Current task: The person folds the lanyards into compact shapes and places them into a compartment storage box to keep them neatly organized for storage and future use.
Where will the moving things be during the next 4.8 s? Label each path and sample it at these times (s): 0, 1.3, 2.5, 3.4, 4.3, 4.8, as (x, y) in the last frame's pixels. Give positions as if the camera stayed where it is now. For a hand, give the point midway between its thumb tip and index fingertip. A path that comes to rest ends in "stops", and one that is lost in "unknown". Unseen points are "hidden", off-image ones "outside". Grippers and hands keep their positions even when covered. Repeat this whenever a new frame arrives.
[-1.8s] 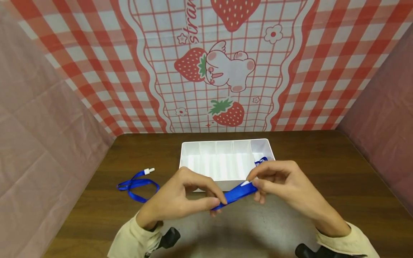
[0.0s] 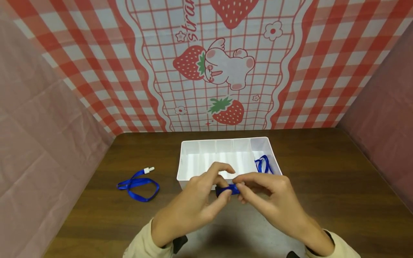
blue lanyard with white clip: (229, 189) (237, 191) (243, 175) (233, 157) (222, 171) (220, 171)
left hand: (237, 182) (249, 188) (220, 181) (196, 192) stops
right hand: (240, 185) (244, 187) (257, 176) (245, 159) (226, 169) (229, 171)

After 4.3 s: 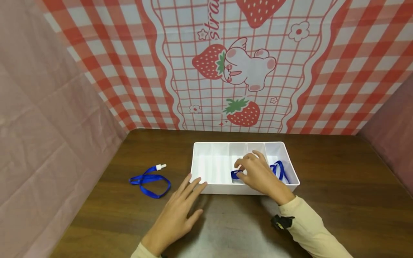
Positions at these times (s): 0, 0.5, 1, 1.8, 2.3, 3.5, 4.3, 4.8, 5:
blue lanyard with white clip: (150, 182) (150, 182) (150, 182) (150, 182) (164, 183) (193, 199) (249, 230) (255, 234) (252, 235)
left hand: (209, 196) (209, 196) (202, 192) (164, 172) (168, 170) (195, 172) (231, 198) (231, 209) (227, 208)
right hand: (241, 172) (244, 174) (244, 170) (235, 201) (236, 206) (227, 185) (235, 197) (234, 210) (235, 211)

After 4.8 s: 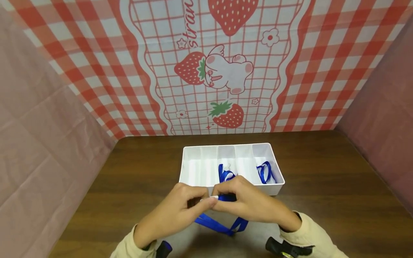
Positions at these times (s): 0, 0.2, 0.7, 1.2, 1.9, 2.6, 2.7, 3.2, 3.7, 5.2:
blue lanyard with white clip: (225, 221) (220, 222) (242, 212) (229, 201) (234, 198) (230, 199) (227, 201) (226, 201) (226, 203) (237, 213)
left hand: (213, 205) (208, 204) (191, 200) (170, 203) (163, 198) (158, 197) (152, 202) (150, 198) (159, 197) (176, 208)
right hand: (216, 206) (216, 207) (245, 203) (272, 202) (313, 201) (312, 200) (311, 201) (309, 200) (306, 203) (314, 197)

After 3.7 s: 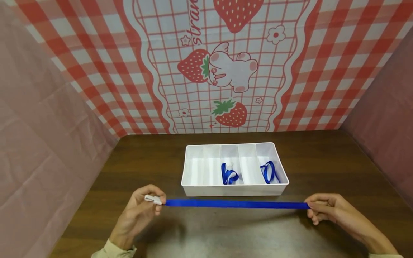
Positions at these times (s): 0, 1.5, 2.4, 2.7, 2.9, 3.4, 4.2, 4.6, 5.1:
blue lanyard with white clip: (232, 204) (243, 215) (239, 215) (241, 212) (238, 210) (248, 214) (242, 217) (247, 202) (243, 200)
left hand: (162, 197) (180, 208) (203, 204) (222, 203) (234, 200) (256, 204) (255, 199) stops
right hand: (310, 204) (319, 198) (288, 199) (277, 195) (269, 193) (261, 199) (257, 192) (259, 189) (260, 188)

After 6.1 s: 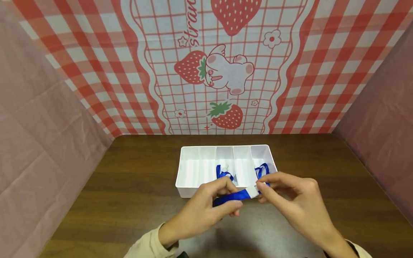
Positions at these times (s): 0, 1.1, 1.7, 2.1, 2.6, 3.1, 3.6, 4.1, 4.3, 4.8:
blue lanyard with white clip: (235, 196) (244, 191) (250, 186) (255, 183) (257, 179) (257, 180) (255, 190) (252, 199) (252, 199) (243, 191)
left hand: (245, 201) (240, 198) (235, 196) (234, 196) (232, 194) (233, 193) (231, 218) (234, 231) (235, 229) (234, 206)
right hand: (262, 186) (275, 179) (289, 171) (296, 164) (300, 158) (300, 157) (291, 160) (278, 167) (275, 168) (265, 173)

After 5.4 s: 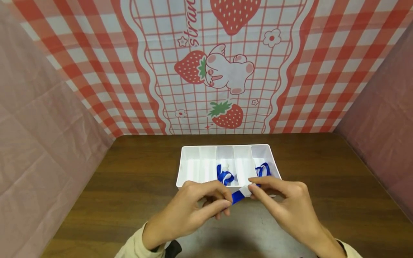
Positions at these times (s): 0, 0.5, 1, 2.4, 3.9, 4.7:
blue lanyard with white clip: (237, 196) (234, 201) (229, 199) (237, 195) (238, 188) (238, 198)
left hand: (234, 203) (240, 197) (238, 194) (242, 191) (220, 194) (227, 210)
right hand: (253, 186) (243, 194) (238, 194) (243, 193) (257, 183) (255, 188)

